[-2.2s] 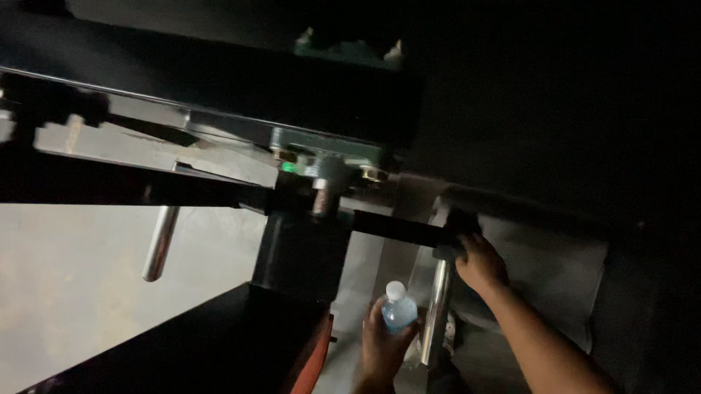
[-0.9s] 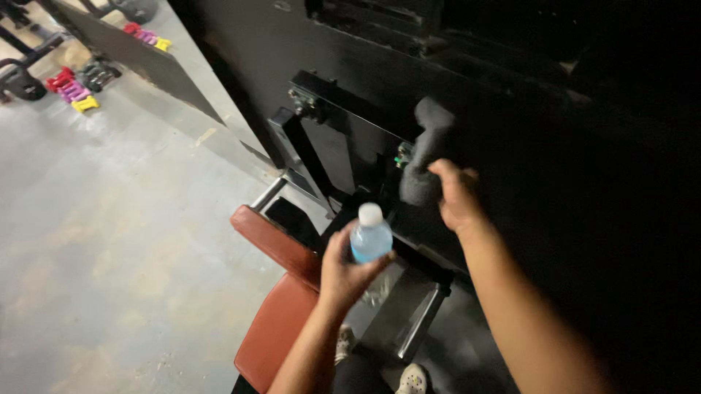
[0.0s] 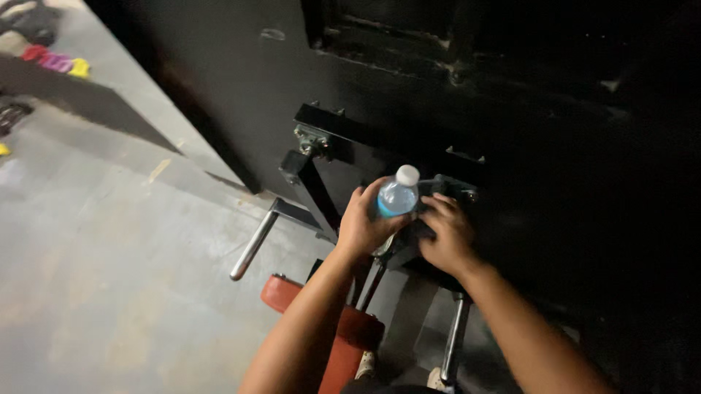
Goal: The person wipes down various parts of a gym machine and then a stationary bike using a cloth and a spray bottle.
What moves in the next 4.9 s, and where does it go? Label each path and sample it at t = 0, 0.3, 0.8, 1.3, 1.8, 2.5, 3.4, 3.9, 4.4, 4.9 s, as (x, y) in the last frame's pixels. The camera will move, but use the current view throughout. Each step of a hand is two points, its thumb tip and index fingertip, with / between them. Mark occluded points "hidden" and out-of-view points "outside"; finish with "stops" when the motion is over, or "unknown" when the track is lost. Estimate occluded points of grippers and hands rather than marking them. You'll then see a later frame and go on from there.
clear plastic bottle with white cap and blue label: (395, 202) (393, 228) (372, 233) (374, 235) (382, 243) (365, 244) (276, 236) (315, 207) (364, 192) (371, 200)
dark grey cloth: (429, 208) (432, 229) (410, 232) (409, 240) (460, 211) (410, 219) (267, 159) (374, 179) (411, 171) (422, 177)
left hand: (410, 219)/(386, 178) (404, 248)/(386, 210) (380, 249)/(367, 213) (384, 251)/(368, 215) (392, 260)/(378, 220) (374, 263)/(361, 223) (293, 240)/(264, 219) (331, 216)/(309, 189) (375, 206)/(357, 180) (376, 218)/(365, 189)
right hand: (425, 235)/(420, 215) (448, 253)/(435, 234) (410, 272)/(399, 253) (394, 258)/(392, 250) (476, 239)/(465, 208) (420, 252)/(412, 222) (276, 174)/(261, 151) (396, 210)/(374, 199) (390, 191)/(380, 179) (446, 192)/(430, 200)

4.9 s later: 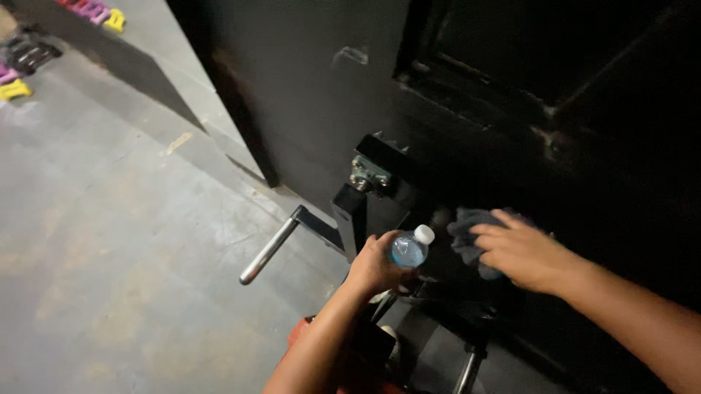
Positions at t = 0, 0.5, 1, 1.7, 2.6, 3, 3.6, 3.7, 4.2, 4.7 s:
clear plastic bottle with white cap and blue label: (407, 250) (384, 263) (355, 277) (308, 298) (296, 318) (287, 306) (281, 267) (286, 258) (288, 226) (290, 218)
dark grey cloth: (474, 235) (440, 290) (375, 256) (356, 265) (319, 286) (343, 293) (331, 229) (321, 175) (326, 192) (332, 196)
left hand: (413, 275)/(399, 234) (392, 280)/(372, 242) (360, 296)/(351, 257) (305, 322)/(314, 281) (284, 335)/(301, 300) (278, 327)/(289, 290) (284, 291)/(276, 253) (291, 278)/(278, 240) (294, 245)/(282, 214) (295, 236)/(284, 206)
right hand: (505, 261)/(480, 264) (457, 291)/(439, 288) (398, 257)/(389, 245) (352, 296)/(350, 277) (330, 290)/(338, 272) (343, 302)/(349, 280) (331, 232)/(337, 210) (317, 210)/(316, 184) (327, 219)/(319, 209) (337, 220)/(335, 214)

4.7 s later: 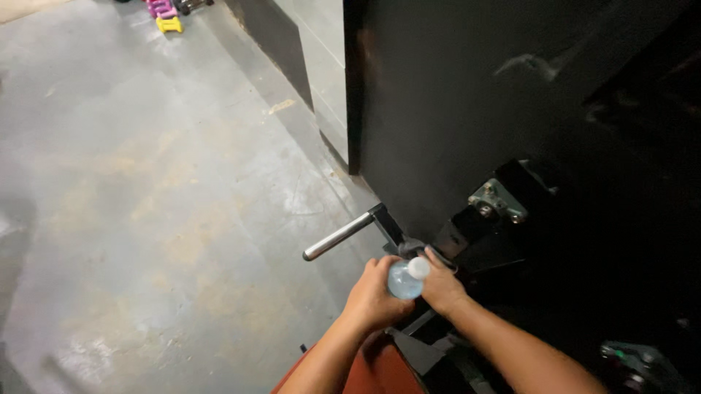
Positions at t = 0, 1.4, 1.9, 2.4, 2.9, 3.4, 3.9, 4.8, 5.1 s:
clear plastic bottle with white cap and blue label: (405, 279) (346, 393) (311, 382) outside outside (221, 370) (202, 350) outside outside
dark grey cloth: (423, 252) (468, 309) (477, 353) (365, 373) (294, 330) (237, 327) (215, 305) outside outside
left hand: (408, 303)/(399, 262) outside/(340, 363) outside/(300, 358) outside outside (225, 378)/(219, 358) (209, 354)/(194, 344) outside outside
right hand: (421, 280)/(419, 271) (454, 354)/(448, 319) (469, 362)/(477, 331) (370, 384)/(361, 360) (305, 348)/(297, 340) (237, 349)/(235, 338) (225, 321)/(218, 314) outside/(399, 387) outside

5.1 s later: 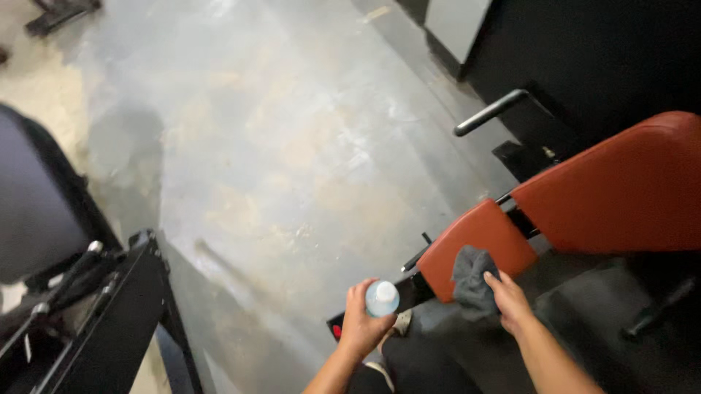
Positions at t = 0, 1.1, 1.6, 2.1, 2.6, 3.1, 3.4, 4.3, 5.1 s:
clear plastic bottle with white cap and blue label: (381, 300) (399, 175) (439, 178) (444, 188) (450, 198) (450, 215) (452, 214) (452, 158) outside
dark grey cloth: (474, 281) (463, 262) (501, 203) (516, 177) (442, 221) (532, 268) (508, 227) (477, 203) outside
left hand: (390, 316)/(374, 282) (394, 188)/(405, 163) (437, 190)/(446, 166) (446, 199)/(450, 181) (449, 209)/(456, 187) (444, 227)/(458, 208) (444, 224)/(462, 207) (452, 171)/(458, 147) outside
right hand: (487, 273)/(481, 271) (487, 261)/(482, 271) (498, 202)/(506, 207) (491, 175)/(514, 171) (422, 223)/(430, 221) (503, 262)/(532, 267) (496, 231)/(508, 231) (455, 216)/(465, 195) (430, 27)/(413, 36)

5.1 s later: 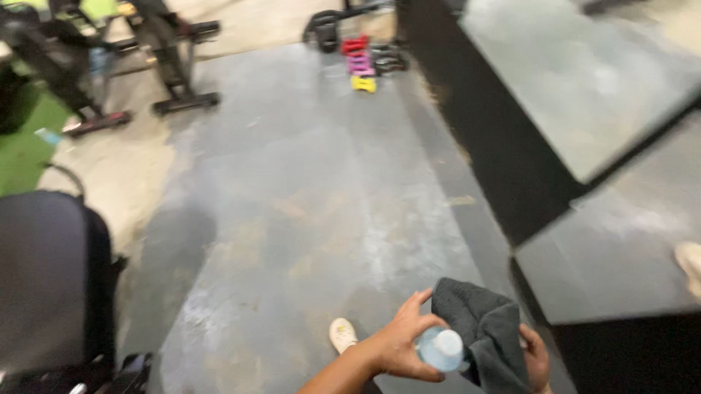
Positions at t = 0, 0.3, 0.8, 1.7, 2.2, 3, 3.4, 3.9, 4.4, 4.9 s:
clear plastic bottle with white cap and blue label: (439, 350) (373, 276) (299, 174) (242, 56) (182, 11) outside outside outside outside outside
dark grey cloth: (482, 328) (420, 257) (330, 171) (244, 60) (221, 11) outside outside outside outside outside
left hand: (437, 379)/(448, 331) (372, 290)/(387, 255) (306, 176)/(300, 158) (248, 67)/(239, 47) (187, 10)/(182, 9) outside outside outside outside outside
right hand: (510, 334)/(490, 325) (444, 250)/(434, 240) (348, 155)/(329, 167) (256, 46)/(250, 66) outside/(216, 7) outside outside outside outside outside

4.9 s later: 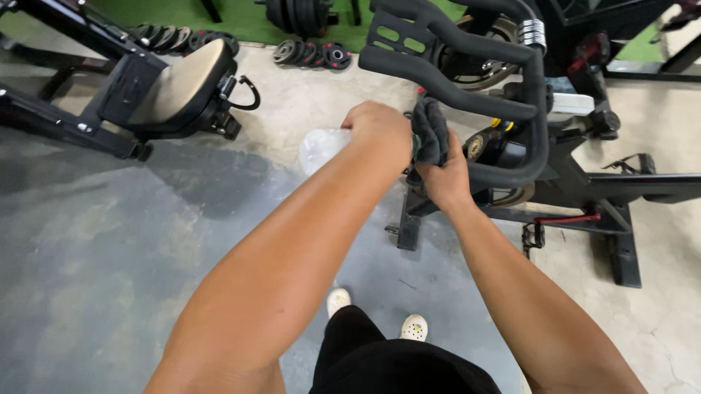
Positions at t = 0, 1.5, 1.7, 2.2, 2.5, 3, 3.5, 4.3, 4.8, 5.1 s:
clear plastic bottle with white cap and blue label: (334, 151) (333, 239) (359, 251) (421, 255) (461, 268) (475, 267) (430, 283) (417, 282) (434, 281) (457, 283)
dark grey cloth: (428, 132) (463, 221) (453, 208) (500, 226) (562, 172) (513, 201) (439, 198) (513, 186) (418, 213) (479, 234)
left hand: (388, 155)/(385, 137) (351, 256)/(327, 219) (377, 271)/(356, 229) (439, 274)/(417, 232) (484, 286)/(454, 243) (502, 285)/(465, 249) (460, 286)/(415, 262) (446, 292)/(404, 261) (465, 294)/(423, 261) (487, 295)/(439, 259)
right hand: (415, 159)/(428, 124) (475, 245)/(459, 226) (445, 228)/(448, 199) (521, 250)/(502, 224) (571, 199)/(567, 160) (527, 229)/(504, 199) (462, 232)/(447, 178) (539, 215)/(509, 196) (452, 240)/(420, 211) (514, 246)/(476, 237)

